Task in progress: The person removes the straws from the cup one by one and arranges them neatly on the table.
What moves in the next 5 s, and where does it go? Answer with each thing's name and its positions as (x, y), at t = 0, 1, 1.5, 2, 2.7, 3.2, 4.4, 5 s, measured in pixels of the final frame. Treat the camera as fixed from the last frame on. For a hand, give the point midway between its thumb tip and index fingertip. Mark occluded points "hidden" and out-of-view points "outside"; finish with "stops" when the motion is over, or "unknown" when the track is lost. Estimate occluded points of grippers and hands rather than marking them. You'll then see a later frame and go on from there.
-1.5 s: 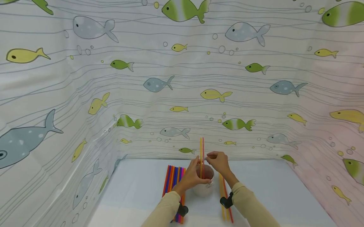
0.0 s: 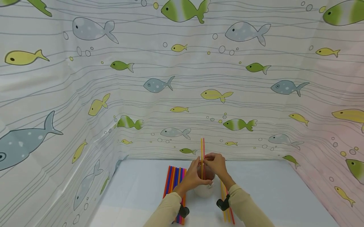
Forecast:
red straw: (204, 158) (209, 150) (218, 137) (230, 141) (233, 173) (233, 183) (231, 193) (231, 195)
right hand: (201, 160) (207, 145) (217, 132) (228, 135) (230, 165) (229, 174) (227, 184) (227, 186)

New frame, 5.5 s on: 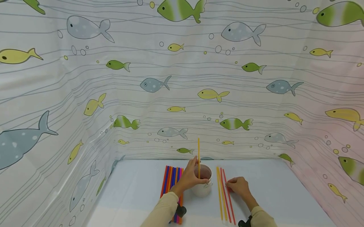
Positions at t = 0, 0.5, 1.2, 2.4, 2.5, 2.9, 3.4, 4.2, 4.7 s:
right hand: (225, 185) (226, 184) (219, 164) (197, 162) stops

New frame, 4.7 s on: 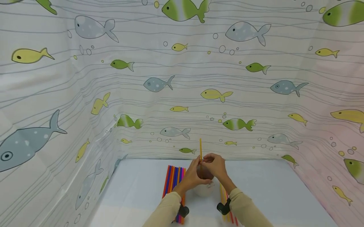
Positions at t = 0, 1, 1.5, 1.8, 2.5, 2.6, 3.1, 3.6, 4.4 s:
yellow straw: (201, 158) (200, 157) (204, 156) (208, 153) (226, 138) (227, 142) (233, 156) (237, 173) (237, 187)
right hand: (200, 161) (198, 160) (202, 156) (205, 152) (223, 139) (225, 142) (230, 157) (233, 168) (233, 182)

